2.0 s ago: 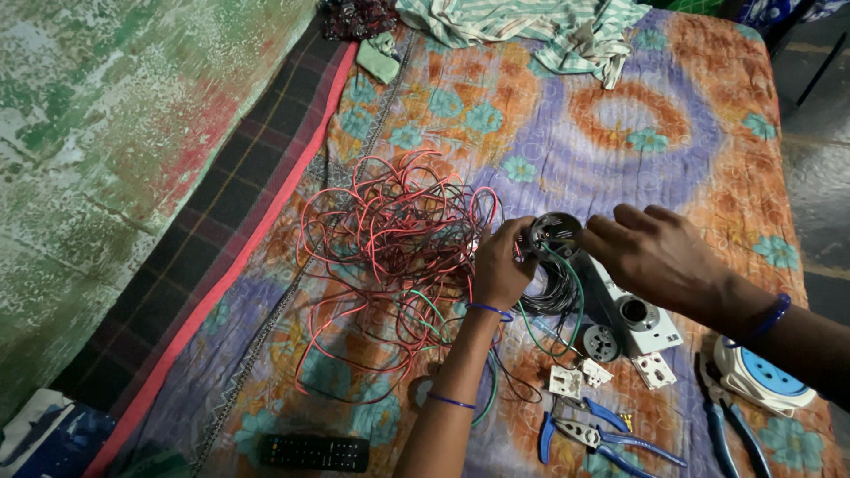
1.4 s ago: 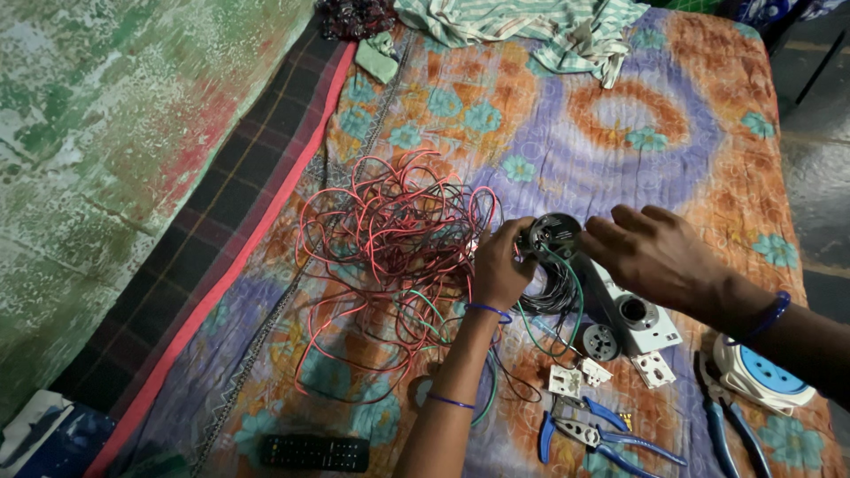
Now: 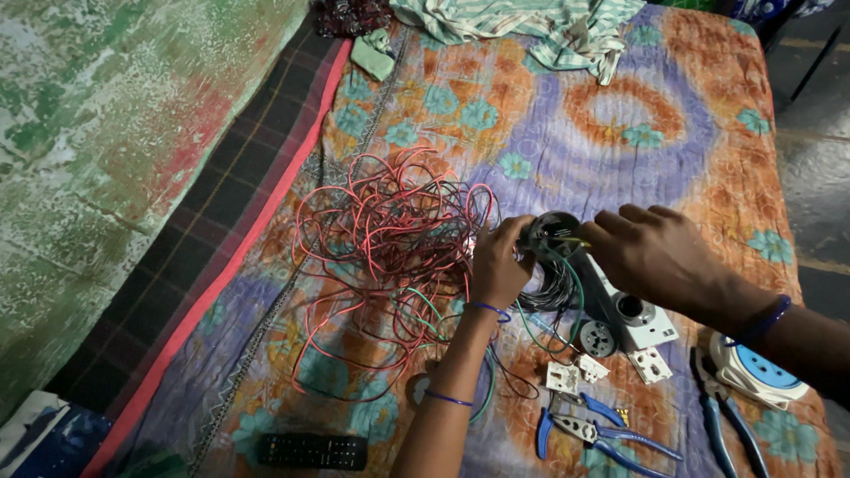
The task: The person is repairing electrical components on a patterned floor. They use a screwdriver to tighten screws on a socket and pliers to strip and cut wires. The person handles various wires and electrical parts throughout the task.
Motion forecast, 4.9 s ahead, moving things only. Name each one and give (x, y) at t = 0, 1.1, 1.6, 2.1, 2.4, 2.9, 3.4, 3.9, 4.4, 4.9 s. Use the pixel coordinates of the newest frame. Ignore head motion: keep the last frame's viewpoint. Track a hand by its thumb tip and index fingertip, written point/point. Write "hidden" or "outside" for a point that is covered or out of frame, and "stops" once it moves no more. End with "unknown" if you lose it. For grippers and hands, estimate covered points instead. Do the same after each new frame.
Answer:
yellow screwdriver: (575, 240) (568, 241) (567, 240) (565, 243) (567, 243) (588, 247) (580, 243) (670, 224) (629, 253) (617, 255)
round black socket with green wire: (552, 235) (552, 233) (553, 233) (553, 234) (553, 235) (555, 236) (555, 225) (556, 229) (579, 251) (583, 250)
left hand: (536, 249)/(532, 219) (536, 251)/(531, 217) (536, 252)/(531, 218) (535, 251)/(532, 218) (531, 252)/(532, 220) (529, 249)/(533, 219) (531, 244)/(532, 213) (543, 246)/(543, 201) (570, 267)/(570, 226) (576, 266)/(575, 224)
right hand: (589, 244)/(580, 229) (590, 248)/(579, 230) (589, 249)/(580, 232) (592, 265)/(573, 240) (579, 261)/(582, 244) (577, 255)/(590, 243) (593, 238)/(594, 265) (657, 247)/(672, 246) (632, 260)/(638, 264) (620, 261)/(626, 265)

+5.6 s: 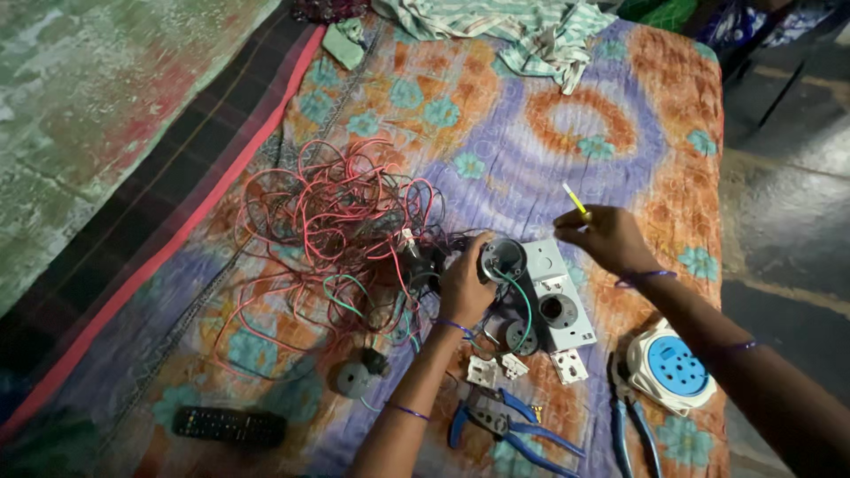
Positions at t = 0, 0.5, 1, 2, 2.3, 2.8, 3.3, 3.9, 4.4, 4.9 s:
yellow screwdriver: (579, 204) (598, 194) (532, 217) (489, 309) (482, 313) (499, 319) (519, 325) (579, 365) (602, 367) (574, 330)
round black socket with green wire: (502, 259) (480, 231) (421, 253) (464, 312) (467, 326) (478, 326) (482, 325) (507, 342) stops
left hand: (495, 277)/(489, 234) (473, 258)/(474, 201) (404, 283)/(427, 224) (441, 309)/(464, 285) (445, 306)/(459, 292) (444, 281)/(452, 274) (464, 326)/(468, 315) (488, 332)/(485, 329) (500, 335)/(492, 326) (486, 335)/(485, 331)
right hand: (561, 235)/(562, 225) (572, 219)/(573, 223) (511, 240)/(512, 243) (469, 319)/(482, 323) (468, 326)/(487, 336) (484, 329)/(495, 332) (495, 331)/(496, 336) (556, 371)/(562, 369) (574, 360)/(578, 357) (554, 324)/(562, 321)

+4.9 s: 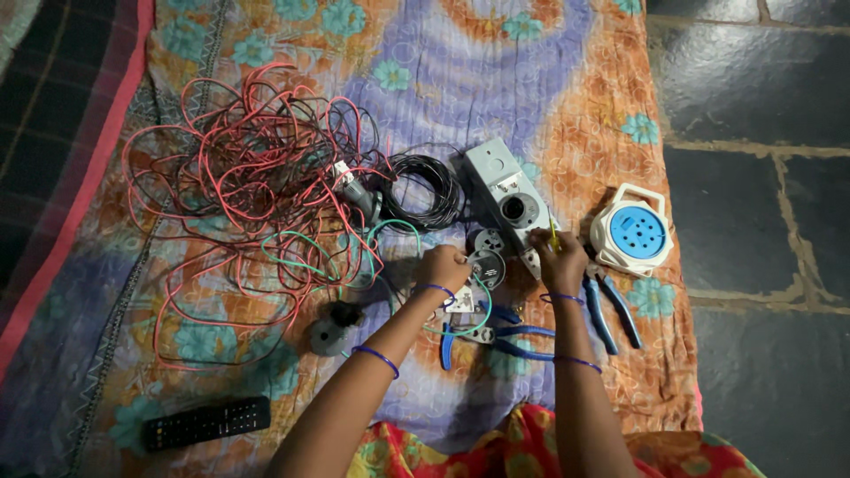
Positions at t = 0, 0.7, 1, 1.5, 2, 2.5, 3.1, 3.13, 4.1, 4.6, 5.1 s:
yellow screwdriver: (554, 239) (548, 272) (517, 261) (520, 265) (531, 270) (530, 248) (501, 238) (498, 238) (494, 236) (488, 225) (317, 99)
round black socket with green wire: (487, 270) (490, 268) (489, 272) (492, 279) (505, 289) (494, 293) (483, 289) stops
left hand: (464, 265)/(461, 261) (469, 261)/(465, 260) (469, 266)/(465, 263) (477, 268)/(470, 267) (467, 192)/(459, 189) (256, 141)/(263, 147) (288, 142)/(289, 137) (293, 142)/(295, 134) (288, 107)/(273, 97) (301, 115)/(295, 107) (309, 147)/(308, 132)
right hand: (533, 237)/(539, 232) (532, 268)/(530, 271) (498, 271)/(501, 270) (503, 270)/(507, 267) (515, 279)/(524, 274) (509, 260)/(520, 259) (483, 256)/(494, 248) (482, 256)/(494, 248) (478, 253)/(485, 248) (471, 239)/(476, 237) (313, 111)/(304, 79)

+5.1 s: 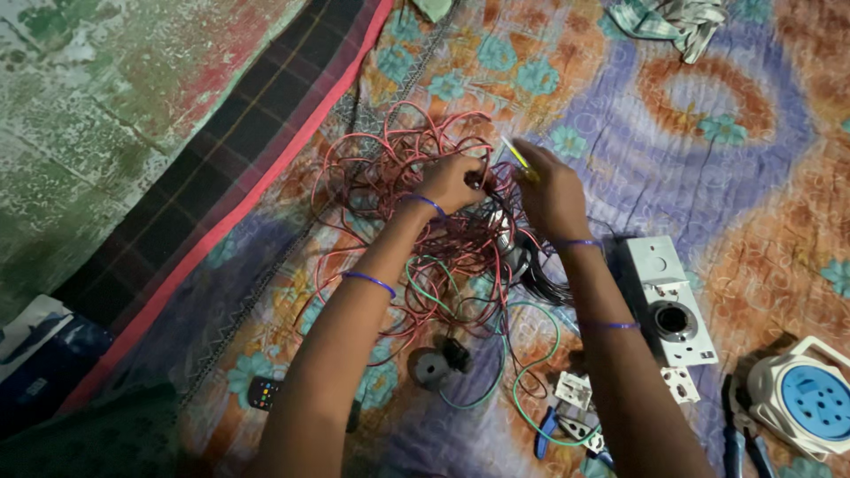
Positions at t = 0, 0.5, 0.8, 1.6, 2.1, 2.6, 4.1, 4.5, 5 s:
yellow screwdriver: (522, 161) (661, 167) (682, 191) (607, 265) (597, 267) (608, 296) (547, 275) (510, 322) (680, 323)
tangle of red and black wires: (428, 207) (437, 210) (436, 210) (436, 209) (432, 215) (434, 202) (421, 245) (443, 201) (427, 199)
left hand: (485, 195)/(489, 182) (462, 175)/(455, 154) (447, 156)/(442, 144) (439, 249)/(427, 237) (467, 247)/(460, 252) (430, 240)/(418, 240) (537, 97)/(525, 72) (251, 142)/(241, 124) (430, 233)/(421, 226)
right hand: (515, 170)/(517, 141) (632, 152)/(624, 156) (651, 178)/(638, 181) (580, 261)/(573, 266) (571, 268)/(562, 268) (578, 297)/(573, 310) (500, 285)/(510, 235) (487, 324)/(481, 316) (645, 309)/(641, 310)

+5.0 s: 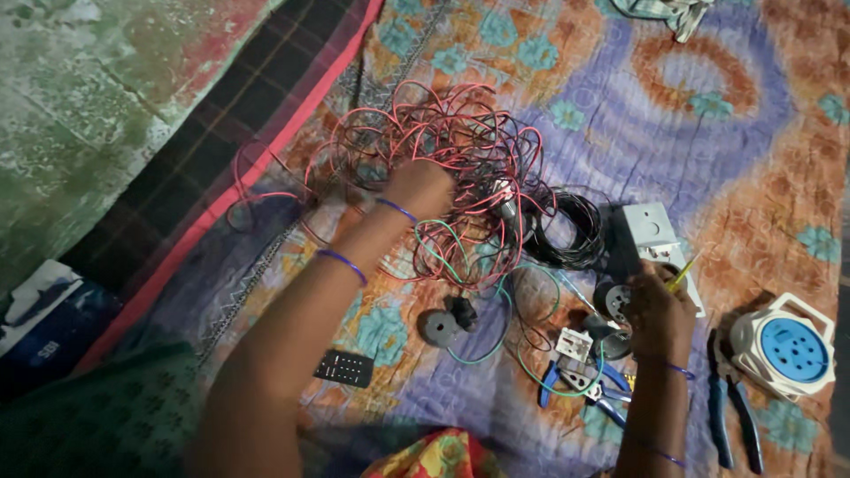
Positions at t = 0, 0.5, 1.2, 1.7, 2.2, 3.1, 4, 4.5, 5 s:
yellow screwdriver: (679, 276) (568, 281) (635, 276) (641, 272) (631, 249) (679, 230) (621, 199) (530, 189) (539, 193)
left hand: (440, 201)/(431, 195) (496, 277)/(494, 242) (460, 137)/(450, 150) (528, 147)/(531, 163) (560, 212)/(556, 211) (491, 210)/(493, 190) (492, 186)/(494, 169) (485, 176)/(489, 162) (497, 178)/(492, 162)
right hand: (646, 265)/(642, 267) (552, 288)/(550, 284) (612, 277)/(599, 281) (611, 264)/(605, 264) (603, 249)/(593, 254) (645, 228)/(624, 222) (588, 203)/(572, 196) (506, 193)/(496, 187) (506, 185)/(504, 195)

